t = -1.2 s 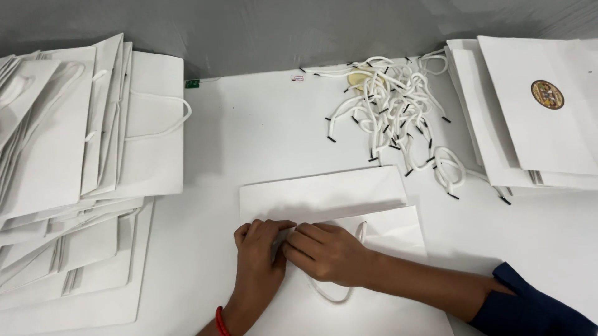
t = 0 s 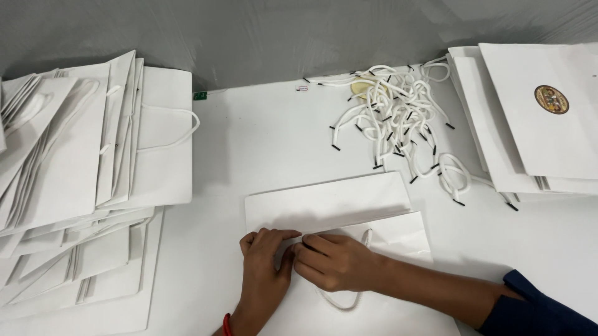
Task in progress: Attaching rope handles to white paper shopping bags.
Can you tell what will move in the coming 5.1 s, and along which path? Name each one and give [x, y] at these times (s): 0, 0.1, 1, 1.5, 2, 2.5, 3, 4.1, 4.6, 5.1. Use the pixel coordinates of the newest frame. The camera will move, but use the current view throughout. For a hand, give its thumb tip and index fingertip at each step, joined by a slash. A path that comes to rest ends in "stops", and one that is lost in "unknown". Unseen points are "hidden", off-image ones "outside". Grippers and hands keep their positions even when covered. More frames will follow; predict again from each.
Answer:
white paper bag with round logo: [346, 263] [345, 263] [346, 268] [343, 271] [343, 270] [348, 277] [334, 232] [348, 258] [349, 262] [347, 267]
white rope handle with black tips: [346, 307] [345, 309] [345, 319] [343, 317] [338, 303] [342, 329] [293, 219] [318, 205] stops
white rope handle with black tips: hidden hidden hidden hidden hidden hidden hidden hidden [429, 185] [455, 277]
looped white rope with black tips: [453, 176] [453, 176] [453, 176] [453, 176] [453, 176] [453, 176] [453, 176] [453, 176] [466, 178] [498, 232]
left hand: [290, 251]/[297, 238] [289, 250]/[297, 238] [300, 252]/[301, 249] [297, 253]/[298, 250] [295, 250]/[297, 247] [299, 259]/[307, 250] [360, 332]/[360, 325] [362, 253]/[342, 257] [362, 250]/[341, 255] [361, 248]/[350, 241]
right hand: [303, 258]/[305, 259] [302, 257]/[303, 258] [308, 240]/[306, 240] [312, 245]/[307, 242] [312, 288]/[319, 283] [330, 263]/[338, 240] [356, 215]/[350, 181] [445, 179]/[433, 169] [449, 207]/[435, 201] [516, 283]/[514, 280]

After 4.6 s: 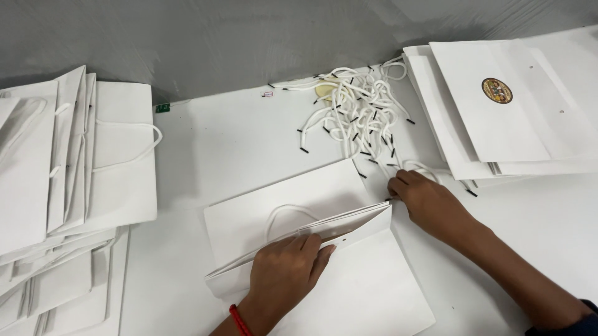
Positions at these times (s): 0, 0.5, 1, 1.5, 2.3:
white rope handle with black tips: [391, 179] [416, 264] [367, 276] [373, 273] [371, 270]
looped white rope with black tips: [420, 171] [450, 218] [445, 221] stops
left hand: [331, 248]/[312, 255] [330, 246]/[319, 240] [327, 247]/[317, 235] [326, 245]/[318, 234] [315, 250]/[328, 239]
right hand: [409, 199]/[396, 195] [468, 263]/[466, 261] [357, 244]/[339, 238] [350, 233]/[345, 227] [346, 240]/[350, 230]

